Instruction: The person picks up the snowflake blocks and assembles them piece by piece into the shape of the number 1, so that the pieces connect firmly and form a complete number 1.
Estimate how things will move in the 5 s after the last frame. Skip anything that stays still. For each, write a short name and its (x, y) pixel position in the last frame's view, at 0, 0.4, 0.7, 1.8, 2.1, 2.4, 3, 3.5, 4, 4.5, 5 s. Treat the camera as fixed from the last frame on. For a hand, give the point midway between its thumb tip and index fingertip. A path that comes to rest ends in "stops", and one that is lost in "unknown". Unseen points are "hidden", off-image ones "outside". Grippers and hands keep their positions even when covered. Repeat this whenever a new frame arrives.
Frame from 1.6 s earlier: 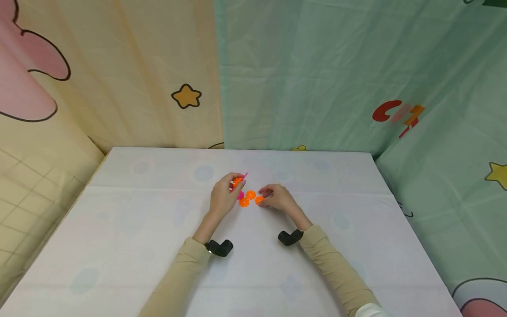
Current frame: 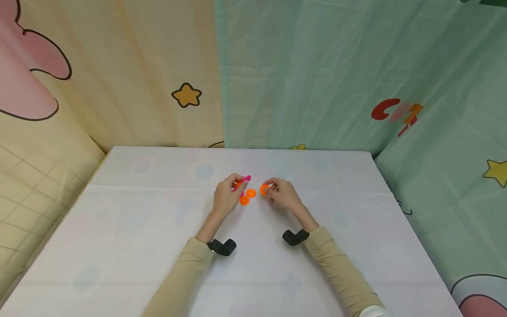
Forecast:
orange snowflake block: (264, 189) (263, 180) (262, 177) (258, 172) (257, 173) (256, 171) (256, 173) (255, 174) (252, 176) (249, 178) (241, 178)
right hand: (263, 189) (262, 179) (262, 174) (257, 170) (257, 171) (255, 169) (255, 172) (254, 173) (255, 172) (252, 174) (253, 180)

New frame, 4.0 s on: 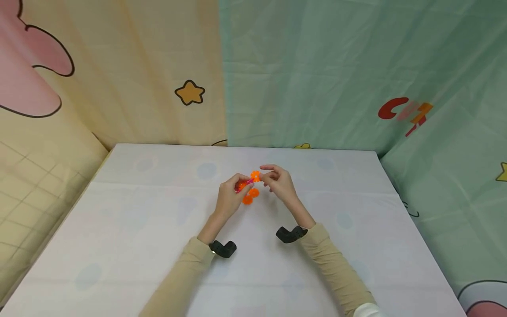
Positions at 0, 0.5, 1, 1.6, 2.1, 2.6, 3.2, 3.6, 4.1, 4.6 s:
orange and pink snowflake block chain: (242, 187) (240, 186) (234, 185) (230, 182) (231, 183) (235, 183) (238, 185) (241, 193) (242, 188) (244, 184)
orange snowflake block: (255, 176) (252, 177) (244, 177) (239, 175) (240, 176) (243, 176) (247, 178) (251, 179) stops
orange snowflake block: (254, 193) (254, 193) (254, 193) (254, 193) (254, 192) (255, 192) (260, 189) (262, 184) (265, 177) (264, 173)
left hand: (250, 183) (247, 182) (240, 182) (235, 180) (237, 181) (240, 180) (244, 181) (248, 183) (251, 182) (251, 180)
right hand: (258, 172) (255, 173) (257, 179) (254, 188) (252, 192) (254, 193) (259, 187) (261, 182) (264, 175) (262, 170)

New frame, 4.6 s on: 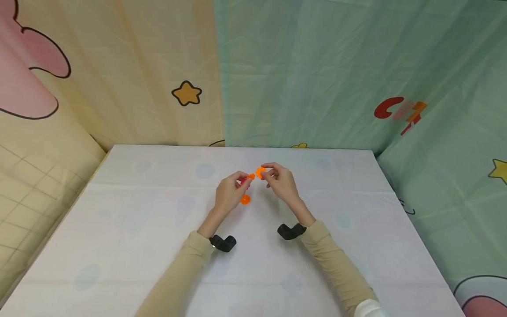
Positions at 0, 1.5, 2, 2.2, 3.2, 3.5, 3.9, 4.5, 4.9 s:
orange and pink snowflake block chain: (242, 184) (247, 185) (248, 186) (248, 186) (244, 185) (238, 184) (229, 183) (223, 181) (224, 182)
orange snowflake block: (251, 177) (254, 177) (256, 180) (256, 180) (251, 178) (245, 178) (236, 177) (229, 175) (229, 177)
orange snowflake block: (261, 173) (260, 173) (261, 176) (261, 175) (257, 173) (252, 173) (242, 172) (236, 170) (236, 173)
left hand: (249, 179) (252, 181) (254, 184) (253, 183) (253, 178) (247, 177) (238, 176) (232, 175) (233, 176)
right hand: (260, 170) (258, 171) (260, 173) (260, 174) (257, 171) (256, 171) (253, 178) (246, 188) (243, 196)

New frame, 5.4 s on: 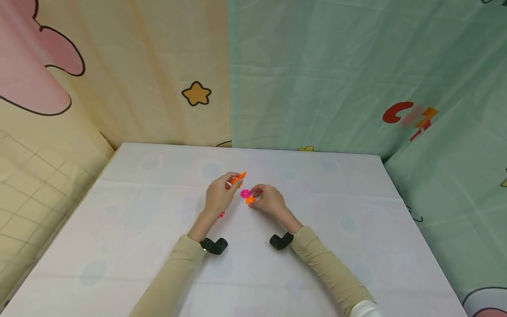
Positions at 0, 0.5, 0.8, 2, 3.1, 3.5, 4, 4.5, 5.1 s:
orange and pink snowflake block chain: (231, 183) (233, 185) (234, 185) (242, 189) (246, 192) (248, 191) (249, 192) (248, 192) (244, 190)
orange snowflake block: (242, 175) (245, 176) (246, 177) (254, 181) (257, 184) (258, 183) (259, 184) (258, 183) (255, 182)
orange snowflake block: (250, 201) (254, 201) (256, 201) (267, 179) (264, 177) stops
left hand: (240, 179) (242, 179) (243, 180) (250, 184) (255, 187) (255, 187) (256, 187) (257, 187) (253, 184)
right hand: (248, 200) (250, 203) (254, 201) (266, 178) (263, 174) stops

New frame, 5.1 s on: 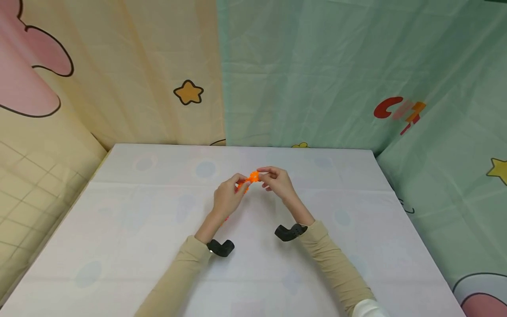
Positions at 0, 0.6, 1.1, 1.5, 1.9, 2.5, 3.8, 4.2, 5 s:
orange and pink snowflake block chain: (238, 188) (237, 189) (231, 189) (227, 186) (225, 185) (223, 181) (226, 180) (230, 181) (238, 188)
orange snowflake block: hidden (240, 185) (238, 183) (233, 182) (231, 180) hidden hidden hidden hidden
orange snowflake block: (250, 180) (245, 182) (241, 181) (236, 179) (234, 179) (231, 174) (232, 173) (235, 175) (244, 183)
orange snowflake block: (255, 176) (251, 178) (245, 177) (240, 175) (238, 174) (237, 169) (238, 169) (240, 171) (250, 178)
pink snowflake block: (241, 191) (241, 191) (241, 191) (241, 191) (241, 191) (241, 191) (243, 189) (249, 183) (261, 171)
left hand: (247, 182) (245, 182) (238, 181) (233, 180) (232, 178) (233, 174) (234, 174) (236, 175) (247, 182)
right hand: (256, 173) (253, 175) (251, 175) (252, 178) (250, 180) (244, 187) (242, 190) (248, 185) (260, 169)

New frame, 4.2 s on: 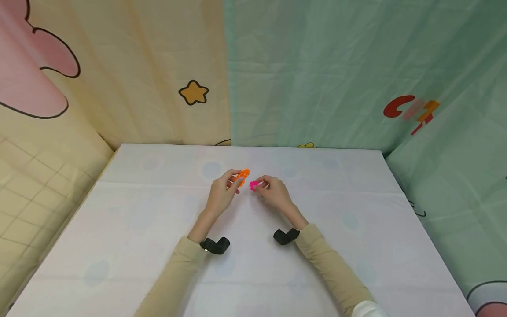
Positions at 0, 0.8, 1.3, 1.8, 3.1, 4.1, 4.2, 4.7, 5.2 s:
orange and pink snowflake block chain: (235, 182) (243, 189) (246, 189) (249, 188) (250, 198) stops
orange snowflake block: (240, 176) (249, 185) (252, 185) (254, 183) (260, 181) (258, 179) stops
orange snowflake block: (246, 173) (255, 180) (258, 181) (259, 179) (265, 174) (259, 173) stops
pink snowflake block: (254, 185) (266, 173) (265, 174) (265, 173) (270, 168) (260, 168) (259, 167) stops
left hand: (241, 176) (252, 183) (254, 184) (256, 183) (251, 186) (249, 191) stops
right hand: (253, 186) (265, 170) (264, 172) (264, 171) (270, 166) (261, 166) (260, 166) (257, 166) (255, 166)

